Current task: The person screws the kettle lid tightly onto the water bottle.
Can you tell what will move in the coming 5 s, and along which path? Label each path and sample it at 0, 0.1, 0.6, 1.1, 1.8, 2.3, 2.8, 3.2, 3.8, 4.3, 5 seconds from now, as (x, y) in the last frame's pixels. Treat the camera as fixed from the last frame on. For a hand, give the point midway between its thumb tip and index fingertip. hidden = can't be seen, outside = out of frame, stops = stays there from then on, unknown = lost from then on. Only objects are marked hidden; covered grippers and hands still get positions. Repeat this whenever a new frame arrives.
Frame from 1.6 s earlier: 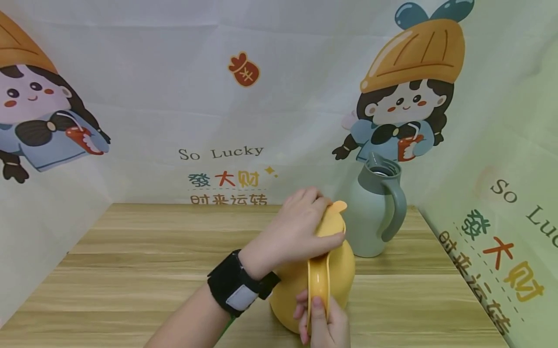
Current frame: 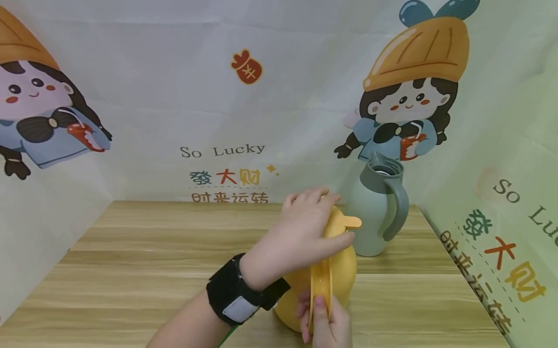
left hand: (336, 214) (338, 212) (339, 218) (342, 225) (343, 227) (342, 232) (341, 233) (341, 219) (337, 221) (334, 224) (332, 228)

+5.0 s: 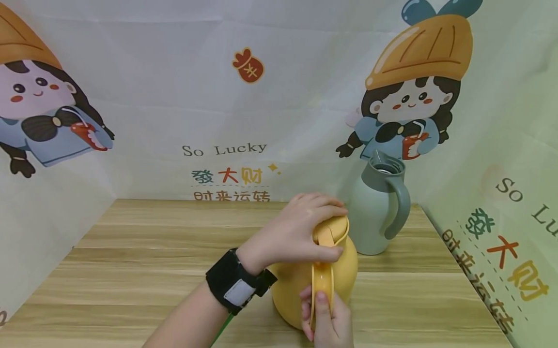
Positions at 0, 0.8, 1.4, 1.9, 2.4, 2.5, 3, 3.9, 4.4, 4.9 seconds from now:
yellow thermos kettle: (316, 275) (314, 274) (314, 273) (312, 273) (314, 273) (313, 273) (313, 272) (239, 217) (237, 200) (239, 200)
yellow kettle lid: (325, 225) (324, 226) (324, 227) (319, 221) (319, 221) (319, 221) (318, 221) (238, 169) (233, 156) (234, 158)
left hand: (333, 227) (330, 229) (331, 229) (285, 192) (272, 231) (272, 233) (271, 234) (203, 189) (206, 174) (210, 176)
right hand: (303, 284) (303, 288) (304, 290) (304, 294) (303, 293) (303, 293) (297, 295) (216, 237) (211, 209) (215, 205)

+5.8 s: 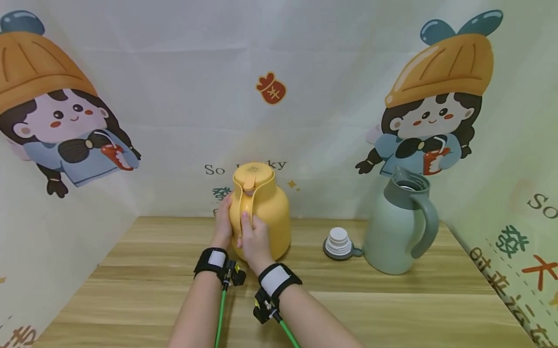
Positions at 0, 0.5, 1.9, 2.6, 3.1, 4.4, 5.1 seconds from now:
gray-green thermos kettle: (397, 225) (397, 225) (397, 225) (397, 224) (397, 224) (369, 248) (351, 280)
left hand: (229, 192) (230, 192) (262, 213) (316, 247) (321, 251) (330, 220) (319, 245)
right hand: (238, 218) (244, 220) (419, 215) (409, 215) (411, 217) (396, 249) (366, 297)

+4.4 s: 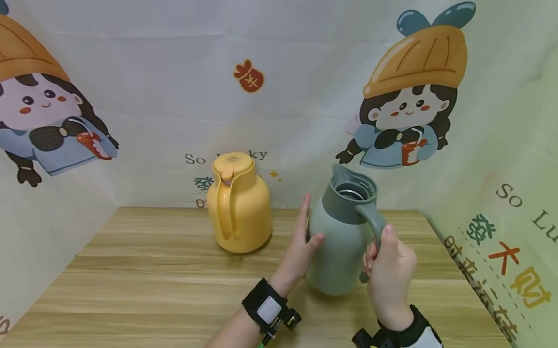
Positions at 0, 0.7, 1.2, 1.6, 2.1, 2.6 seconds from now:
gray-green thermos kettle: (342, 237) (323, 267) (317, 278) (314, 280) stops
left hand: (305, 210) (294, 234) (288, 244) (284, 245) (281, 245) (277, 243)
right hand: (366, 237) (335, 283) (321, 295) (312, 296) (304, 293) (302, 294)

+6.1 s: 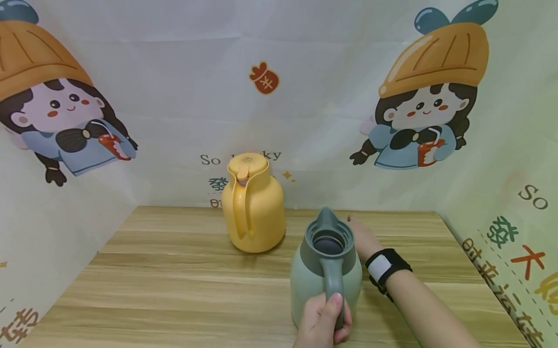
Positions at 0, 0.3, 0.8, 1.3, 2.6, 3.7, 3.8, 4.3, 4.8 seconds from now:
gray-green lid with white stopper: hidden (349, 223) (359, 212) (369, 208) (351, 205) (332, 227) (332, 228) (329, 230) (327, 230)
right hand: (322, 221) (331, 215) (341, 206) (351, 200) (330, 198) (310, 226) (310, 226) (310, 228) (308, 231)

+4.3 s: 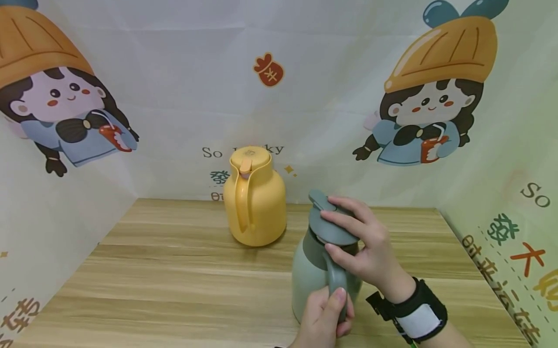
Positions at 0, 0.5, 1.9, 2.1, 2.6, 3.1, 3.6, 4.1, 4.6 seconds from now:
gray-green lid with white stopper: (334, 225) (332, 225) (329, 224) (328, 223) (328, 224) (332, 225) (329, 226) (325, 226) (319, 226)
right hand: (314, 224) (312, 227) (311, 225) (313, 222) (309, 222) (304, 220) (300, 230) (295, 222) (297, 217)

